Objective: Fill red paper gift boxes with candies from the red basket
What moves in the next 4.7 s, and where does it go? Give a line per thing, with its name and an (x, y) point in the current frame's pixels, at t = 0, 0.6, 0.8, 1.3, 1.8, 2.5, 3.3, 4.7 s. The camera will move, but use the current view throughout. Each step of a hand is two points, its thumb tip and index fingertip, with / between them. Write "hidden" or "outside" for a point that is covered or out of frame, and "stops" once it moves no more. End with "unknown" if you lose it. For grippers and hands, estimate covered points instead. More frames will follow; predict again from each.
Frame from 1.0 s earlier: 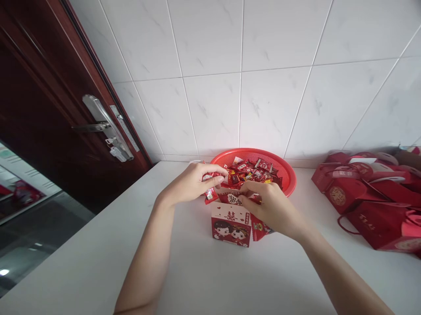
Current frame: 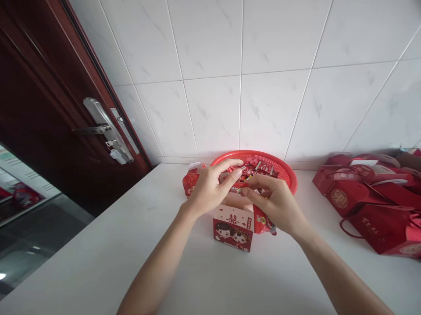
red and cream gift box with cartoon couple: (234, 227) (234, 227) (234, 227) (234, 227) (234, 227) (234, 227) (234, 228) (242, 231)
small red and white candy: (237, 189) (242, 205) hidden hidden hidden hidden hidden hidden
red candy packet with round seal: hidden (218, 177) (227, 182) (241, 182) (247, 181) (246, 193) hidden hidden
large red snack packet: (263, 221) (265, 228) (270, 220) (267, 216) (277, 212) (275, 213) (262, 203) (242, 210)
left hand: (240, 170)/(242, 165) (222, 181)/(232, 170) (225, 182)/(239, 173) (243, 191)/(245, 169) (242, 185)/(247, 185) (227, 199)/(231, 202) (225, 216)/(236, 197) (229, 222)/(241, 199)
right hand: (244, 188)/(244, 196) (247, 198)/(251, 209) (246, 188)/(250, 199) (250, 182)/(250, 189) (259, 172)/(258, 185) (252, 181)/(255, 192) (257, 172)/(252, 183) (251, 212)/(247, 218)

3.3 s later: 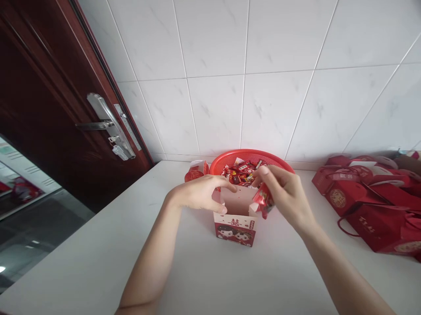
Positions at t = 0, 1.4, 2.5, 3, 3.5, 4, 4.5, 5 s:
red and cream gift box with cartoon couple: (235, 222) (243, 225) (245, 228) (247, 228) (247, 223) (247, 201) (262, 207) (260, 207)
large red snack packet: (262, 199) (243, 206) hidden hidden hidden hidden hidden hidden
left hand: (226, 212)/(237, 194) (230, 218)/(241, 196) (229, 219)/(243, 197) (233, 217)/(245, 197) (234, 208)/(245, 202) (233, 169)/(235, 154) (242, 176)/(242, 160) (243, 175)/(244, 168)
right hand: (258, 169)/(253, 180) (251, 208)/(247, 213) (240, 214)/(244, 229) (239, 212)/(243, 226) (260, 208)/(254, 186) (266, 180)/(259, 168) (272, 172)/(279, 182) (275, 172)/(267, 168)

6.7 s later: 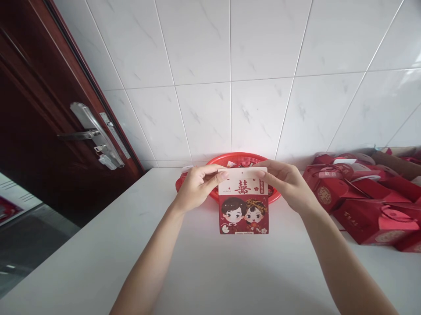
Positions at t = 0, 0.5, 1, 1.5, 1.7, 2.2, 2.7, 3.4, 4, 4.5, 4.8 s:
red and cream gift box with cartoon couple: (243, 201) (247, 199) (245, 195) (244, 195) (244, 196) (246, 198) (247, 199) (247, 199) (245, 219) (240, 224) (239, 224)
left hand: (231, 173)/(235, 173) (231, 177)/(233, 168) (225, 168)/(220, 162) (224, 169)/(218, 160) (223, 171)/(218, 158) (219, 168)/(219, 163) (226, 169)/(225, 172) (227, 172)/(227, 174) (227, 204)/(235, 202) (219, 210)/(232, 215) (218, 210)/(231, 217)
right hand: (256, 172)/(251, 174) (257, 168)/(257, 178) (258, 167)/(260, 177) (256, 169)/(255, 178) (258, 168)/(255, 174) (261, 165)/(258, 171) (261, 165)/(260, 170) (262, 165)/(261, 176) (255, 202)/(254, 206) (260, 209)/(253, 211) (259, 211)/(256, 212)

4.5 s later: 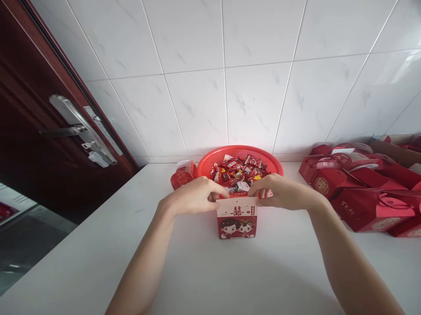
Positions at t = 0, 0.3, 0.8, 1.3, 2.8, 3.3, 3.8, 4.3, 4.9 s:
left hand: (215, 205)/(229, 209) (215, 205)/(228, 211) (228, 204)/(221, 212) (229, 204)/(217, 213) (226, 204)/(218, 213) (226, 204)/(215, 213) (227, 204)/(218, 213) (218, 206)/(211, 213) (218, 208)/(209, 211)
right hand: (257, 202)/(250, 205) (256, 204)/(253, 205) (255, 202)/(255, 205) (259, 200)/(255, 205) (258, 199)/(255, 206) (260, 198)/(257, 206) (250, 198)/(254, 207) (253, 198)/(255, 207) (249, 200)/(253, 208)

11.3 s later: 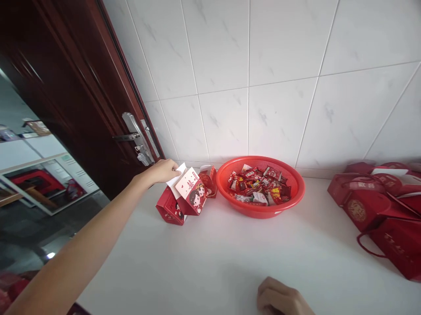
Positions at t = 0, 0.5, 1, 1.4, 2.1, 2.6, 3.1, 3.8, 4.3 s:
red and cream gift box with cartoon couple: (189, 191) (211, 210) (249, 238) (251, 241) (249, 243) stops
left hand: (178, 175)/(171, 177) (211, 186)/(200, 193) (258, 214)/(249, 222) (258, 196)/(251, 209) (247, 194)/(242, 193) (254, 208)/(247, 199) (257, 194)/(252, 190) (248, 208)/(247, 200) (250, 203)/(254, 193)

